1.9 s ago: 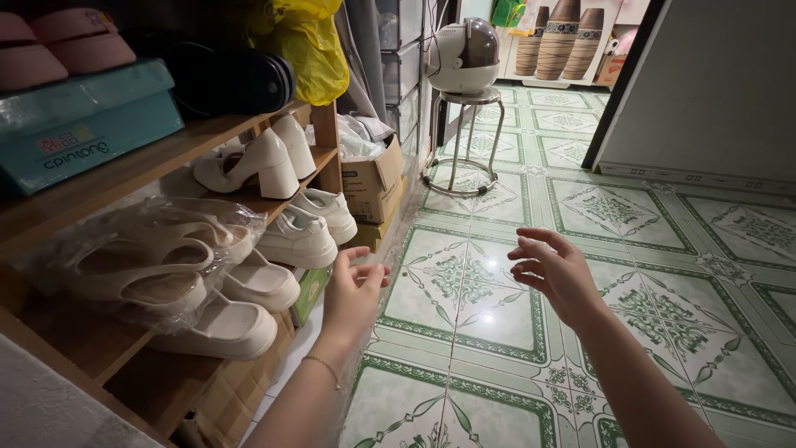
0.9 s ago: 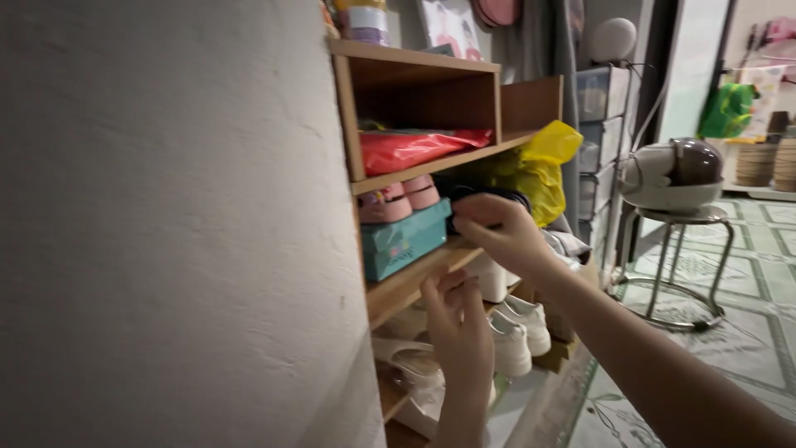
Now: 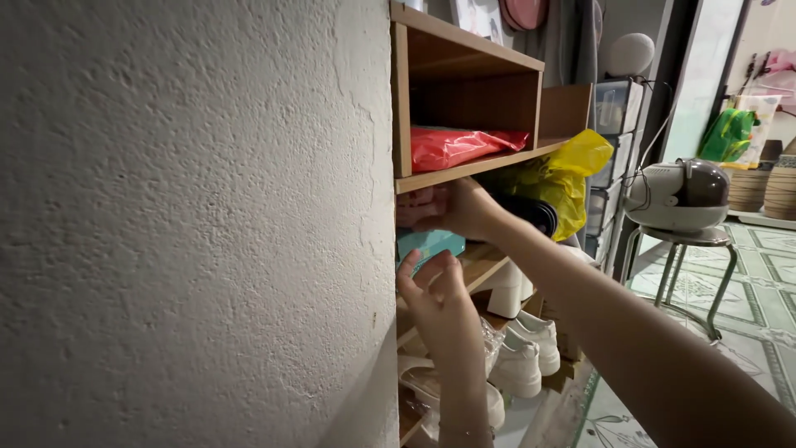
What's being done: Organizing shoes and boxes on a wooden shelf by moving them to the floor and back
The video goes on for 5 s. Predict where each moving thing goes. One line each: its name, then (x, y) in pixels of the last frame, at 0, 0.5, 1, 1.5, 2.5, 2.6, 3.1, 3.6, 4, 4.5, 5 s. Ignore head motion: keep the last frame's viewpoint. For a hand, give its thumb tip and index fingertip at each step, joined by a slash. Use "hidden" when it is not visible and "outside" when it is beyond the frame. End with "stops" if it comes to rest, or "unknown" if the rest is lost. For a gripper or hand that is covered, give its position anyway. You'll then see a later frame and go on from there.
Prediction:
pair of pink toddler sandals: (420, 205) (526, 244) (679, 447) outside outside stops
teal cartoon shoe box: (429, 245) (429, 245) (429, 245) (429, 245) (429, 245) (429, 245) (429, 245) (437, 229) (430, 240) (447, 259) (502, 266)
left hand: (449, 262)/(420, 253) (496, 261)/(457, 246) (653, 330)/(633, 311) (732, 389)/(724, 378) (694, 328)/(664, 302) (668, 300)/(635, 274) (507, 274)/(451, 272) (453, 266)/(399, 277) (432, 267)/(387, 279) (464, 273)/(398, 288) (511, 272)/(411, 309)
right hand: (418, 232)/(419, 199) (539, 294)/(556, 246) outside outside outside/(704, 434) (702, 408)/(693, 383) (504, 293)/(491, 250) (418, 269)/(387, 229) (431, 263)/(411, 230) (508, 285)/(479, 246) (554, 332)/(527, 298)

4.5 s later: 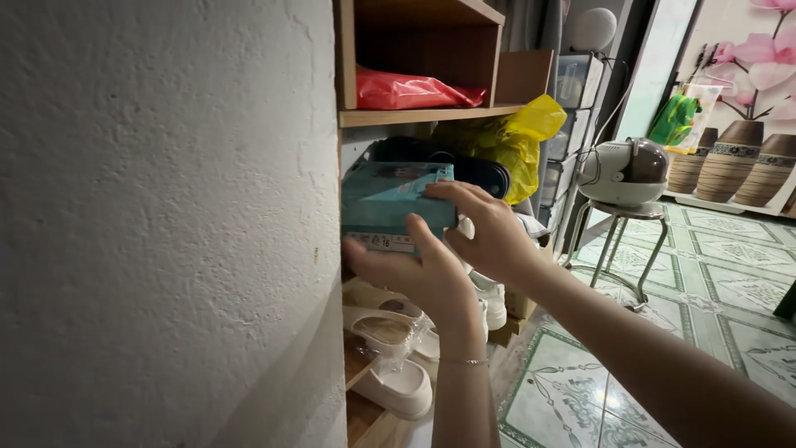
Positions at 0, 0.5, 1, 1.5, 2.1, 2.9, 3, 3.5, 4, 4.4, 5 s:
teal cartoon shoe box: (398, 205) (430, 208) (567, 230) (748, 389) outside outside outside outside stops
pair of black slide sandals: (466, 169) (466, 169) (466, 169) (466, 169) (466, 169) (466, 169) (466, 169) (466, 169) (466, 169) (466, 169) (437, 181)
left hand: (412, 216)/(347, 232) (459, 217)/(360, 253) (559, 243)/(468, 231) (727, 351)/(673, 315) (633, 413)/(604, 403) (546, 414)/(519, 400) (542, 410)/(516, 397) (539, 369)/(509, 351) (572, 253)/(528, 232) (502, 215)/(465, 198) (468, 212)/(432, 204)
right hand: (458, 234)/(431, 194) (495, 274)/(471, 240) (705, 332)/(764, 260) outside outside outside outside (646, 409)/(658, 395) (617, 266)/(627, 238) (507, 198)/(514, 174) (469, 195)/(486, 181)

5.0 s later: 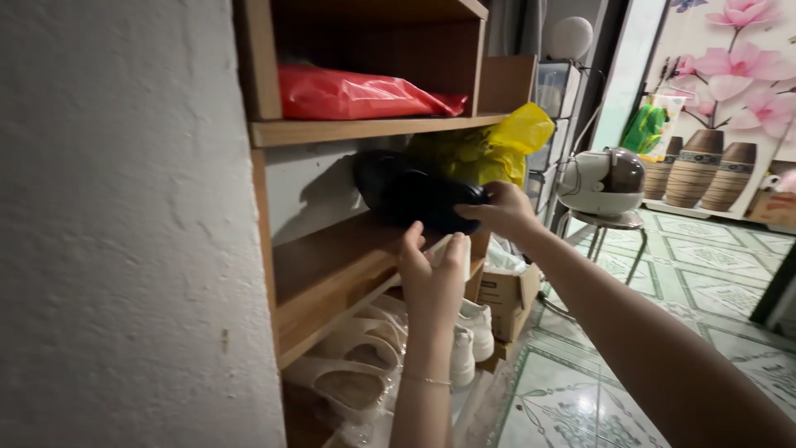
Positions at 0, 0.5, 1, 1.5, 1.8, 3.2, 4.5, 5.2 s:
pair of black slide sandals: (420, 195) (540, 264) outside outside outside outside hidden hidden
yellow plastic bag with writing: (498, 152) (498, 152) (498, 152) (498, 152) (498, 152) (498, 152) (498, 152) (469, 172)
left hand: (460, 235)/(416, 223) (603, 239)/(519, 285) outside outside outside outside (565, 273)/(502, 255) (459, 234)/(427, 219)
right hand: (458, 211)/(476, 193) (608, 317)/(644, 289) outside outside outside outside (569, 278)/(568, 268) (493, 166)/(532, 132)

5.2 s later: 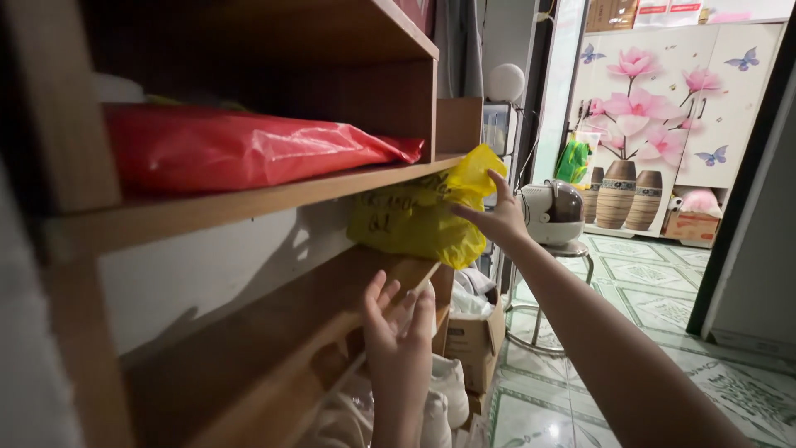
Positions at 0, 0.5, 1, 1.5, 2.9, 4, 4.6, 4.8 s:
yellow plastic bag with writing: (425, 214) (420, 214) (486, 241) outside outside outside outside outside
left hand: (424, 293)/(385, 274) (423, 283)/(390, 269) (414, 302)/(377, 284) outside outside outside outside outside
right hand: (451, 208)/(487, 170) (454, 195)/(464, 188) (558, 231)/(562, 220) outside outside outside outside outside

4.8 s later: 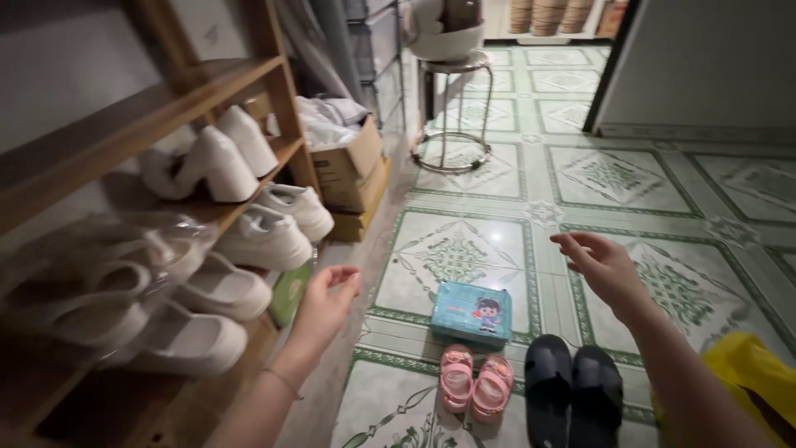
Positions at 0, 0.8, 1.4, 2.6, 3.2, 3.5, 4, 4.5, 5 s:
cream shoes in clear plastic bag: (106, 280) (106, 280) (124, 288) (285, 289) (442, 298) (476, 293) (472, 309) (461, 314) (461, 314)
left hand: (357, 276)/(355, 271) (276, 292)/(265, 284) (259, 344)/(249, 364) (314, 335)/(302, 332) (373, 323)/(366, 334) (316, 313)/(313, 319) (253, 303)/(254, 306) (277, 282)/(267, 282) (241, 266)/(238, 267)
right hand: (559, 235)/(555, 237) (183, 255)/(236, 236) (161, 278)/(194, 286) (347, 304)/(341, 317) (474, 331)/(460, 324) (495, 319)/(485, 311) (486, 329)/(481, 339) (423, 282)/(425, 289) (296, 226)/(320, 206)

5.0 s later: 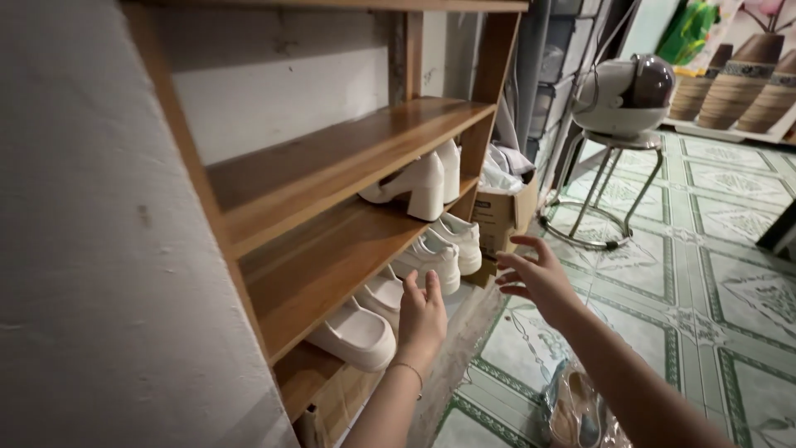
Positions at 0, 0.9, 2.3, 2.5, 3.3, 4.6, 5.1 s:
pair of white block heels: (420, 178) (433, 179) (516, 347) (503, 365) (512, 353) (470, 336) (470, 336)
pair of white platform slides: (364, 321) (364, 321) (364, 321) (364, 321) (364, 321) (384, 319) (399, 349)
left hand: (431, 275)/(416, 273) (430, 192)/(418, 190) (523, 267)/(503, 261) (529, 273)/(509, 268) (502, 264)/(480, 257) (392, 238)/(383, 223) (413, 225)/(396, 201)
right hand: (496, 255)/(512, 243) (432, 199)/(430, 150) (513, 348)/(528, 332) (488, 348)/(506, 346) (489, 374)/(497, 367) (343, 290)/(355, 283) (385, 329)/(396, 333)

